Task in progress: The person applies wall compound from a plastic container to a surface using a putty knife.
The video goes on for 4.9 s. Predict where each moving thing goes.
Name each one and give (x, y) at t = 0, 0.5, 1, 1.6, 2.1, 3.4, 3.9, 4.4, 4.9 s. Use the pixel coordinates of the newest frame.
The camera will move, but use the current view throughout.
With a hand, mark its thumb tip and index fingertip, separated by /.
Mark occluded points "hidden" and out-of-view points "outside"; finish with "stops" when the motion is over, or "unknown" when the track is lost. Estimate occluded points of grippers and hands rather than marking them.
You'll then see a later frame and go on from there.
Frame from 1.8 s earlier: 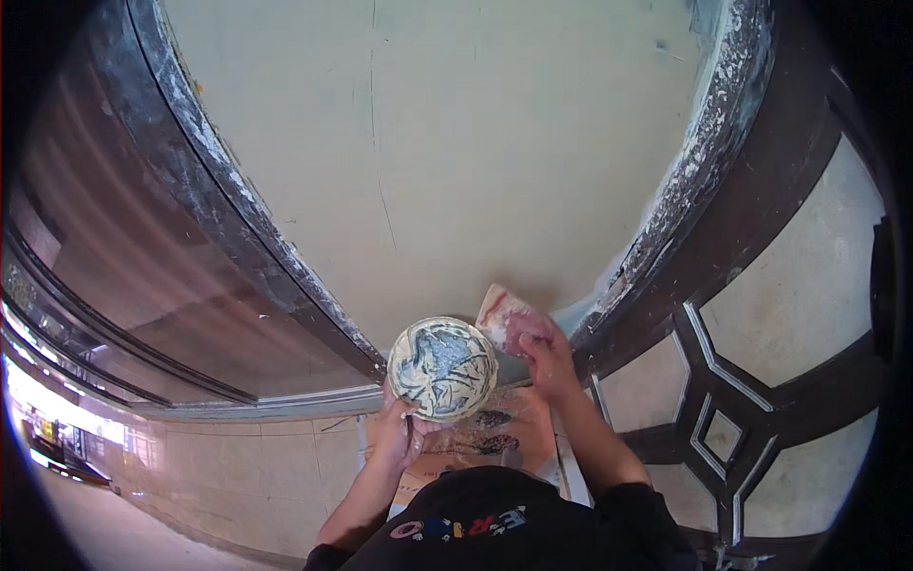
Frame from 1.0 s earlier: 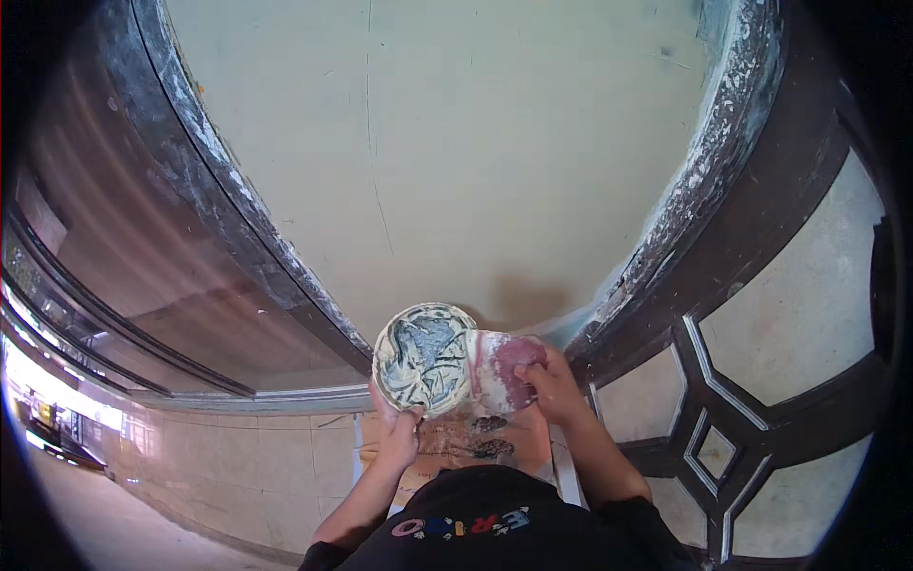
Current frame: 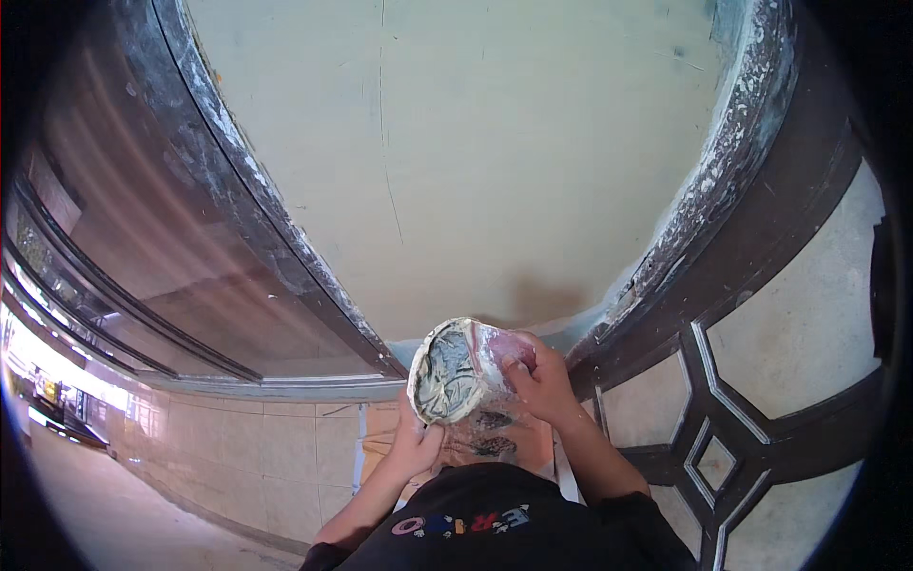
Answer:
round plastic tub of wall compound: (449, 371) (457, 382) (459, 389) (444, 388) (432, 387) (438, 377) (438, 377) (449, 379) (448, 384)
pink plastic putty scraper: (501, 355) (496, 365) (494, 373) (686, 167) hidden hidden hidden (720, 15) hidden
left hand: (433, 422)/(422, 378) (432, 420)/(429, 372) (429, 423)/(431, 376) (411, 414)/(412, 372) (400, 415)/(400, 375) (402, 401)/(401, 364) (406, 391)/(405, 372) (413, 399)/(414, 365) (411, 400)/(414, 386)
right hand: (508, 361)/(503, 341) (504, 368)/(502, 348) (503, 377)/(499, 358) (689, 201)/(690, 170) unknown

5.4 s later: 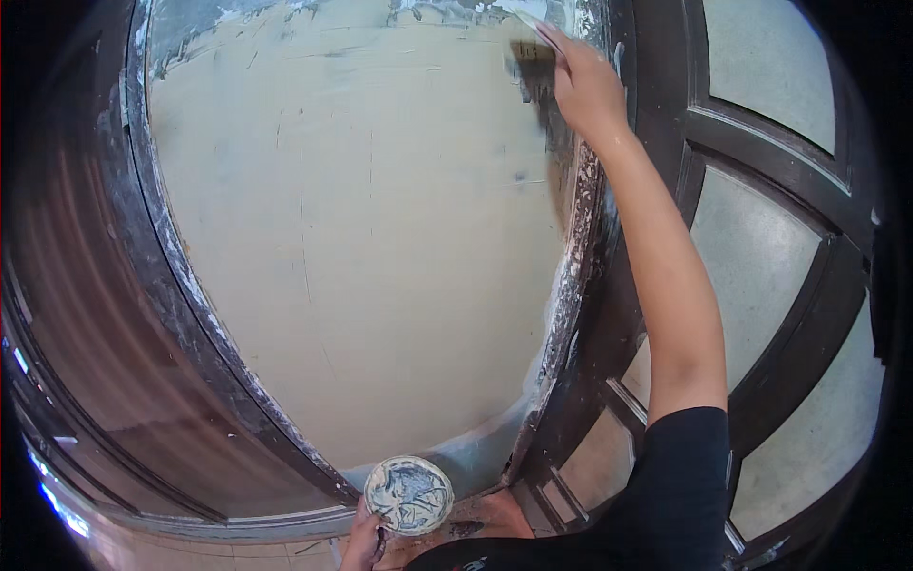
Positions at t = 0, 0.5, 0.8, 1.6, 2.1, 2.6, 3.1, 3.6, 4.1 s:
round plastic tub of wall compound: (409, 495) (405, 500) (412, 498) (417, 502) (401, 511) (409, 512) (419, 508) (405, 520) (390, 521)
pink plastic putty scraper: (542, 31) (539, 197) (523, 41) (473, 177) (475, 326) (506, 234) (544, 236) (481, 435) (444, 434)
left hand: (383, 515)/(375, 486) (378, 525)/(372, 495) (388, 522)/(384, 491) (393, 526)/(388, 497) (377, 537)/(368, 508) (387, 537)/(381, 510) (394, 531)/(387, 505) (382, 542)/(378, 516) (366, 544)/(362, 522)
right hand: (562, 64)/(543, 32) (549, 215)/(533, 183) (538, 68)/(520, 44) (477, 222)/(462, 196) (490, 351)/(470, 338) (506, 276)/(492, 252) (542, 278)/(529, 250) (485, 448)/(475, 434) (458, 446)/(445, 428)

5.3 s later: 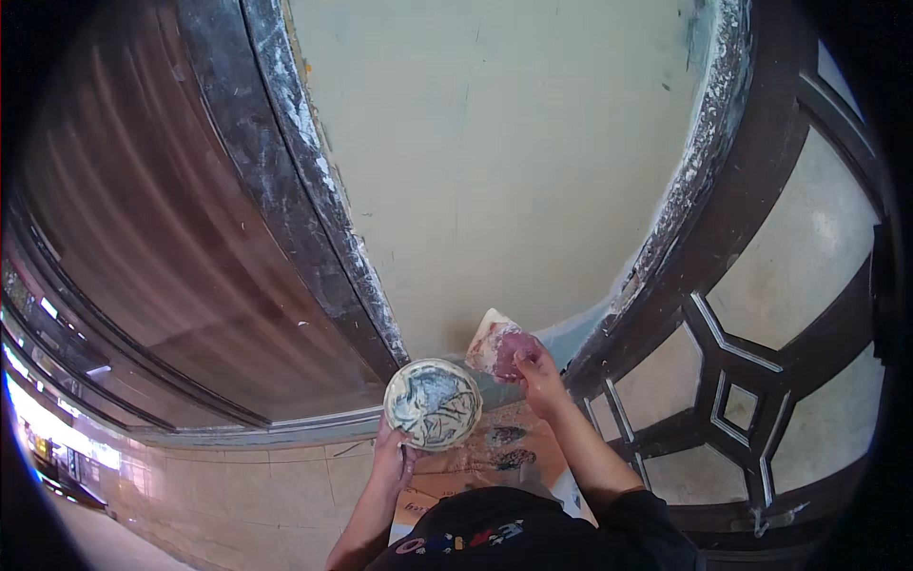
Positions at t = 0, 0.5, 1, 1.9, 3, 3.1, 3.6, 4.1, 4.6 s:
round plastic tub of wall compound: (432, 404) (468, 390) (515, 358) (555, 339) (500, 367) (494, 370) stops
pink plastic putty scraper: (499, 345) (520, 352) (602, 323) (583, 305) (690, 52) (686, 58) (689, 45) (688, 61) (701, 10)
left hand: (408, 434)/(404, 401) (442, 418)/(440, 385) (498, 391)/(482, 354) (549, 386)/(533, 344) (478, 395)/(470, 363) (473, 399)/(465, 364) (469, 403)/(461, 366) stops
right hand: (515, 351)/(505, 339) (535, 374)/(519, 361) (614, 318)/(606, 307) (596, 304)/(585, 293) (673, 74)/(673, 42) (671, 80)/(672, 49) (686, 78)/(689, 45) (691, 87)/(689, 52) (703, 39)/(696, 7)

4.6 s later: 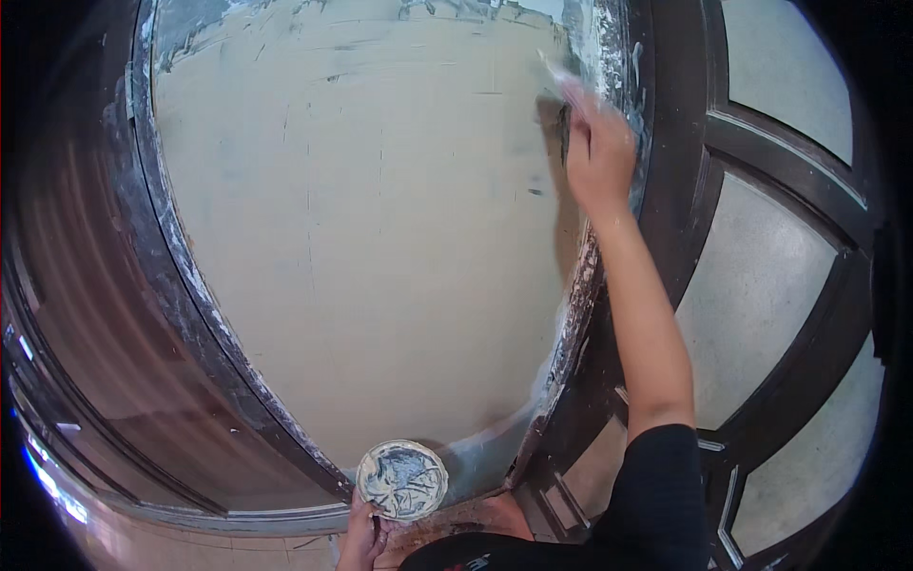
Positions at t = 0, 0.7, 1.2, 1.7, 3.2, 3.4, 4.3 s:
round plastic tub of wall compound: (401, 480) (402, 481) (388, 495) (397, 495) (419, 483) (423, 483) (390, 493)
pink plastic putty scraper: (568, 86) (557, 146) (526, 297) (548, 42) (523, 331) (533, 138) (431, 407)
left hand: (379, 508)/(373, 479) (378, 508)/(374, 478) (362, 520)/(361, 491) (372, 518)/(368, 488) (396, 510)/(393, 480) (399, 510)/(395, 481) (369, 518)/(365, 490)
right hand: (575, 120)/(561, 84) (572, 187)/(552, 155) (528, 324)/(510, 303) (567, 76)/(541, 41) (529, 355)/(517, 334) (528, 197)/(511, 162) (452, 425)/(434, 406)

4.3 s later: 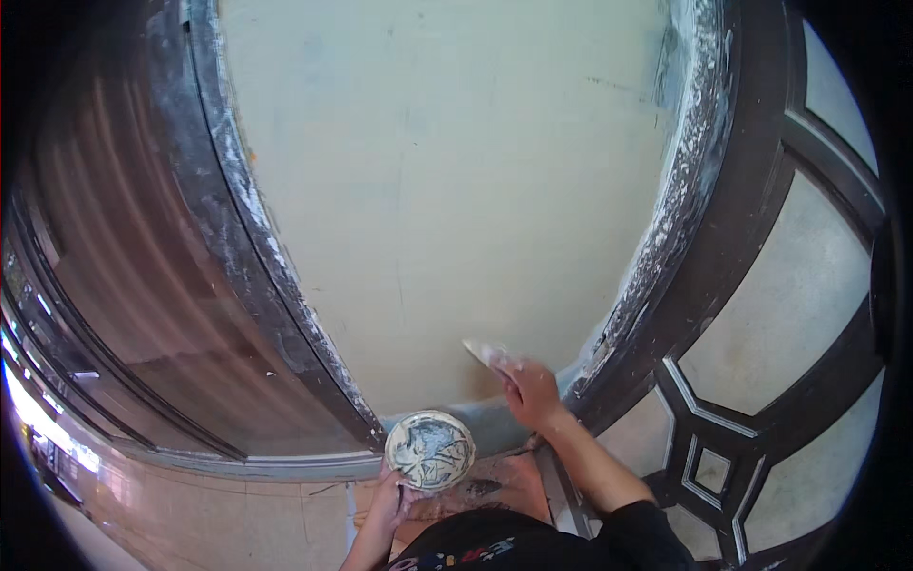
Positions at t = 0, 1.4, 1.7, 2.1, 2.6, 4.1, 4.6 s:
round plastic tub of wall compound: (429, 450) (369, 464) (371, 465) (418, 452) (469, 431) (510, 460) (516, 474)
pink plastic putty scraper: (491, 360) (430, 343) (455, 421) (491, 387) (532, 405) (534, 445) (524, 450)
left hand: (405, 475)/(402, 446) (347, 485)/(348, 460) (350, 488)/(348, 460) (392, 478)/(389, 444) (446, 462)/(441, 430) (505, 496)/(488, 456) (500, 495)/(488, 462)
right hand: (509, 380)/(494, 358) (426, 371)/(409, 348) (460, 440)/(451, 424) (503, 388)/(497, 377) (541, 417)/(528, 402) (543, 444)/(529, 436) (532, 448)/(515, 442)

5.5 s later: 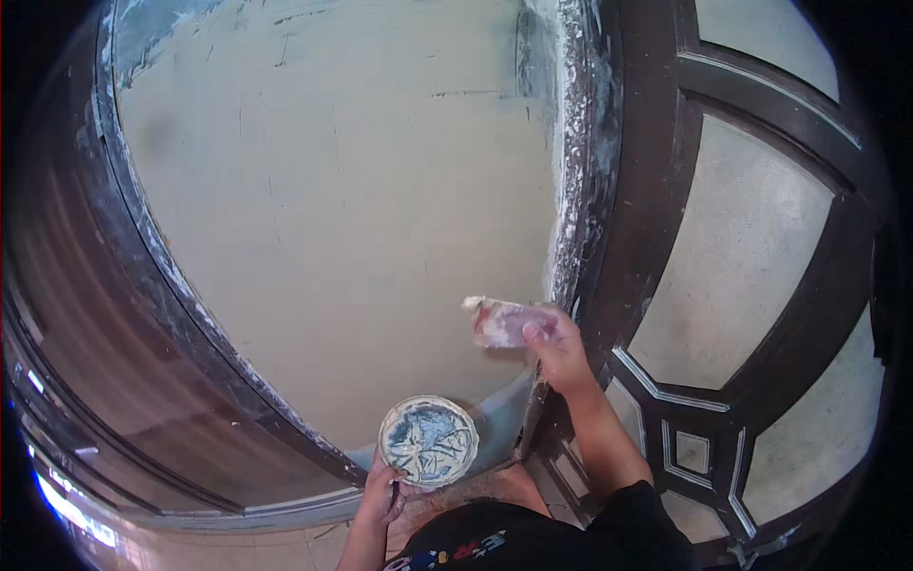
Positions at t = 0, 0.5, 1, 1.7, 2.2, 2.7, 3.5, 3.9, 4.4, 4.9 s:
round plastic tub of wall compound: (428, 441) (418, 440) (408, 449) (416, 452) (414, 454) (425, 449) (436, 452) (433, 448) (432, 453) (448, 444)
pink plastic putty scraper: (509, 324) (573, 91) (537, 30) (540, 1) (488, 28) (503, 18) (508, 37) (527, 115) (521, 78) (503, 8)
left hand: (402, 470)/(398, 435) (391, 473)/(385, 436) (381, 471)/(379, 447) (387, 478)/(385, 447) (390, 475)/(394, 463) (394, 471)/(403, 459) (408, 475)/(415, 463) (410, 472)/(409, 445) (410, 477)/(404, 447) (423, 467)/(419, 439)
right hand: (525, 328)/(521, 310) (585, 97)/(581, 75) (532, 57)/(534, 47) (565, 16)/outside (509, 60)/(482, 29) (515, 50)/(497, 19) (522, 67)/(508, 34) (542, 138)/(529, 110) (523, 105)/(510, 73) (524, 52)/(495, 19)

